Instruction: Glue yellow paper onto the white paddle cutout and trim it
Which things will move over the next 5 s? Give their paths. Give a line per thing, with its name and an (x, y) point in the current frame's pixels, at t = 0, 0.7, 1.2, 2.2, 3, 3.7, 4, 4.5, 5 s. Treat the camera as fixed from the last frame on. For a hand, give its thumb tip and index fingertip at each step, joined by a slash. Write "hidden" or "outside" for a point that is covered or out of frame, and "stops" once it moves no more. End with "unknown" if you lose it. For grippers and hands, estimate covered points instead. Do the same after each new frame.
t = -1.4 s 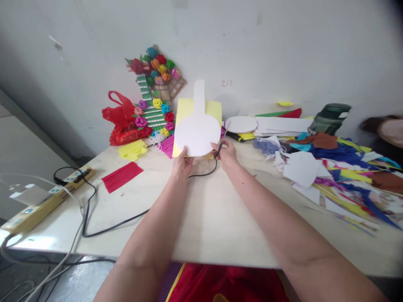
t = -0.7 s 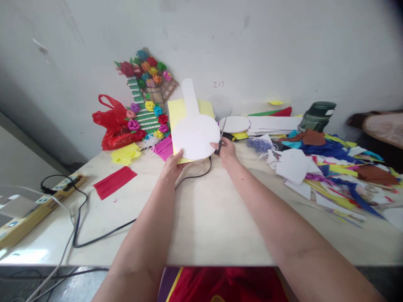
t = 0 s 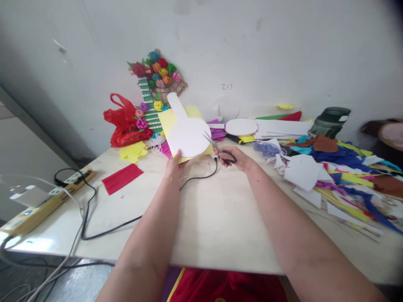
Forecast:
white paddle cutout with yellow paper: (187, 133) (191, 136) (197, 140) (198, 139) stops
black-handled scissors: (218, 149) (214, 165) (212, 165) (208, 164) stops
right hand: (218, 155)/(216, 156) (216, 174)/(216, 171) (213, 175)/(212, 170) (209, 175)/(210, 167) (209, 175)/(210, 168) (207, 175)/(209, 169) stops

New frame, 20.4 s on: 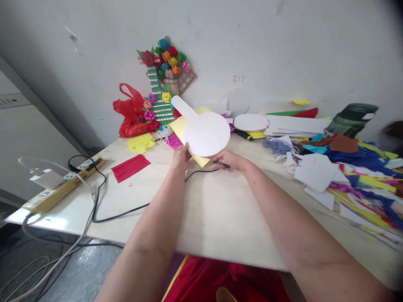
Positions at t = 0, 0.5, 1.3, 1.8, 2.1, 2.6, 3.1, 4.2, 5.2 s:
right hand: (210, 168)/(213, 167) (209, 168)/(214, 168) (209, 169)/(207, 161) (208, 168)/(210, 164) (208, 168)/(207, 163) (207, 168)/(208, 163) (206, 167)/(209, 163) stops

